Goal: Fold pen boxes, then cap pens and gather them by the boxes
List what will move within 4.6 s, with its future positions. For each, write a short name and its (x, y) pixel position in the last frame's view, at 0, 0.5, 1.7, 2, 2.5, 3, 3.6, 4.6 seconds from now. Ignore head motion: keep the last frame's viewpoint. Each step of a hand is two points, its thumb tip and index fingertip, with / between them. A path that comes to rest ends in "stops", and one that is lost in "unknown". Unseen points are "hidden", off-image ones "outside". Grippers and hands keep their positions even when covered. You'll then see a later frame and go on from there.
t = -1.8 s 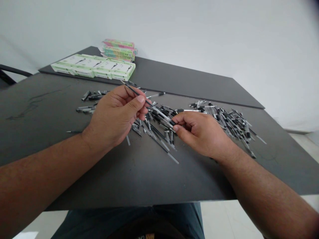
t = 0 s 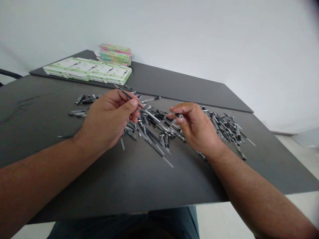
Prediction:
clear pen with black grip: (179, 116) (178, 115) (169, 125) (168, 125) (168, 125) (168, 125) (168, 125) (163, 131)
thin black ink refill: (136, 103) (137, 104) (138, 104) (138, 104) (138, 104) (138, 104) (138, 104) (151, 124)
left hand: (139, 102)/(137, 103) (139, 102)/(137, 103) (144, 103)/(137, 102) (143, 102)/(137, 103) (143, 102)/(137, 103) (142, 103)/(137, 103) (143, 102)/(138, 103) (158, 131)/(158, 127)
right hand: (175, 119)/(174, 113) (174, 119)/(173, 116) (170, 128)/(166, 128) (171, 127)/(166, 127) (170, 128)/(166, 128) (171, 128)/(165, 128) (170, 128)/(166, 128) (167, 134)/(160, 133)

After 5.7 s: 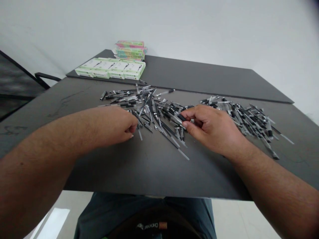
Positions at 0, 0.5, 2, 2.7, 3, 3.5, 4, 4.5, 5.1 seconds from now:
small silver pen tip: hidden hidden (169, 108) (170, 111) (171, 114) (172, 115) (173, 116) hidden hidden
left hand: (127, 136)/(127, 135) (128, 135)/(127, 139) (174, 112)/(166, 108) (174, 114)/(168, 109) (172, 116)/(169, 112) (171, 118)/(170, 115) (172, 117)/(172, 118) (171, 119)/(172, 103) (170, 121)/(174, 109)

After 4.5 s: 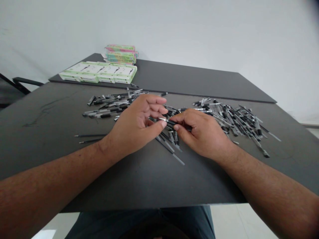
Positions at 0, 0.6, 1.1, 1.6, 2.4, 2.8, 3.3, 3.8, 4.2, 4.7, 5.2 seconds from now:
clear pen with black grip: (172, 123) (172, 123) (171, 125) (172, 124) (171, 125) (172, 126) (172, 126) (188, 124) (169, 117) (168, 118) (169, 121)
left hand: (164, 124)/(164, 107) (163, 126)/(167, 113) (162, 126)/(166, 117) (162, 124)/(163, 124) (162, 123)/(160, 125) (163, 125)/(162, 127) (162, 124)/(161, 127) (161, 114)/(156, 117) (171, 127)/(172, 128) (162, 122)/(162, 125) (162, 124)/(163, 125)
right hand: (177, 126)/(169, 123) (177, 125)/(168, 123) (176, 126)/(167, 124) (176, 127)/(168, 125) (175, 128)/(169, 128) (174, 130)/(172, 133) (175, 129)/(173, 132) (178, 124)/(174, 125) (164, 131)/(169, 142) (177, 119)/(178, 112) (178, 121)/(176, 124)

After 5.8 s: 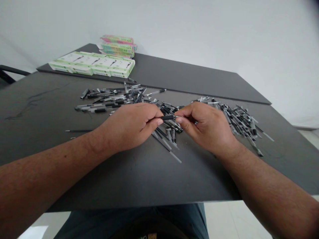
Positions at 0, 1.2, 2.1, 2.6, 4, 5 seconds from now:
clear pen with black grip: (167, 118) (167, 118) (162, 110) (164, 101) (161, 116) (160, 117)
left hand: (159, 119)/(159, 122) (157, 119)/(153, 122) (153, 111)/(156, 109) (148, 94)/(151, 96) (162, 111)/(157, 108) (163, 118)/(163, 111)
right hand: (175, 118)/(174, 121) (174, 118)/(175, 122) (177, 112)/(176, 113) (181, 109)/(182, 111) (167, 131)/(169, 133) (168, 131)/(171, 133)

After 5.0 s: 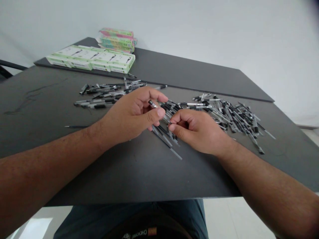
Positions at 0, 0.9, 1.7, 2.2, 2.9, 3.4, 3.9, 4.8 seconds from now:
clear pen with black grip: (160, 113) (159, 104) (160, 105) (159, 106) (161, 109) (162, 111) stops
clear pen cap with black clip: hidden (177, 123) (175, 123) (189, 94) (179, 106) (178, 108) stops
left hand: (164, 113)/(164, 107) (150, 109)/(156, 102) (151, 109)/(156, 103) (151, 109)/(156, 105) (154, 111)/(160, 109) (156, 112)/(160, 112) (156, 113)/(159, 113) (157, 113)/(159, 116)
right hand: (169, 127)/(172, 130) (182, 121)/(173, 121) (175, 124)/(168, 123) (186, 97)/(186, 98) (181, 108)/(176, 106) (176, 111)/(176, 107) stops

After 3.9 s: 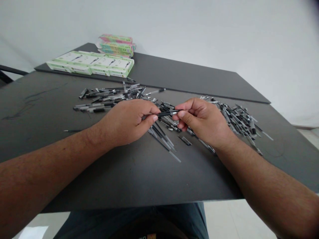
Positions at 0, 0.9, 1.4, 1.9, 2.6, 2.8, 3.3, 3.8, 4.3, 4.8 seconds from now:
clear pen with black grip: (160, 114) (162, 114) (158, 113) (150, 91) (156, 76) (156, 76) (154, 75) stops
left hand: (155, 116)/(158, 117) (155, 117)/(158, 119) (152, 116)/(153, 117) (144, 92)/(144, 93) (151, 76)/(151, 76) (152, 78)/(152, 76) (148, 76)/(151, 72) (133, 86)/(138, 82) (128, 99)/(133, 98) (134, 104)/(137, 103)
right hand: (171, 114)/(174, 111) (171, 114)/(174, 111) (181, 106)/(180, 104) (185, 107)/(180, 104) (177, 113)/(172, 108) (176, 113)/(172, 108) (177, 113)/(173, 108) (179, 112)/(174, 109) (180, 114)/(176, 112) (183, 113)/(177, 110)

